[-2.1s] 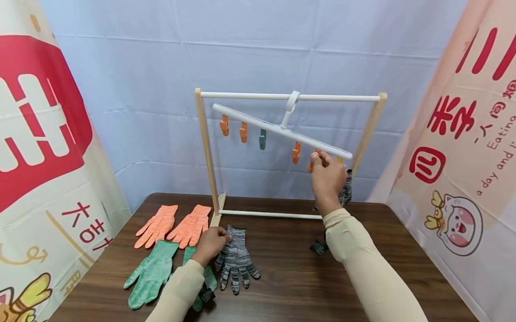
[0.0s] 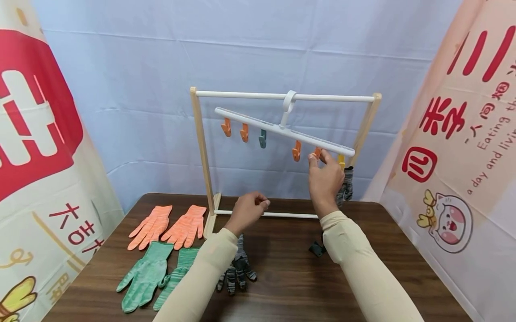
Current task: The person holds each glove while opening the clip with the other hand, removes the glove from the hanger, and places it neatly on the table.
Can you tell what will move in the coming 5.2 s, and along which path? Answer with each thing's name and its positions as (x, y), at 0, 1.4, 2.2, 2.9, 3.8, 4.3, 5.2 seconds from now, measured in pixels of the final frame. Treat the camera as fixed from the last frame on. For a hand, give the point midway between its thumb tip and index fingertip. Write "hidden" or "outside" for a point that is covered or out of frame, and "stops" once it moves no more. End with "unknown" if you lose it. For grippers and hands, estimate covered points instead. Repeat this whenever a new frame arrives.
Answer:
gray striped knit glove: (346, 186) (346, 186) (346, 186) (346, 186) (346, 186) (346, 186) (328, 189)
left hand: (275, 202) (290, 204) (291, 205) (295, 199) (299, 196) (304, 191) (315, 180)
right hand: (318, 151) (326, 149) (331, 152) (356, 153) (345, 155) (344, 157) (343, 159)

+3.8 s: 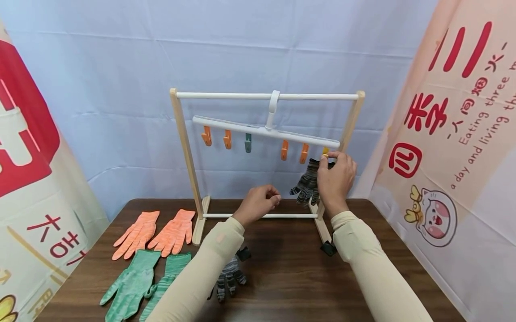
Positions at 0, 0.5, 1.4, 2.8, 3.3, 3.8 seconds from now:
gray striped knit glove: (309, 182) (309, 182) (304, 192) (302, 199) (291, 208) (290, 218)
left hand: (287, 197) (292, 192) (302, 181) (304, 189) (295, 196) (294, 205)

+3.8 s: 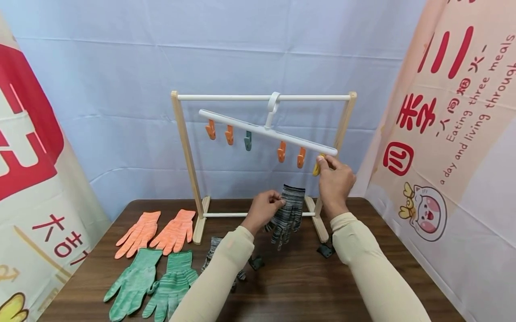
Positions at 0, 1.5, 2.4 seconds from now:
gray striped knit glove: (287, 214) (288, 235) (268, 256)
left hand: (290, 202) (288, 219) (266, 239)

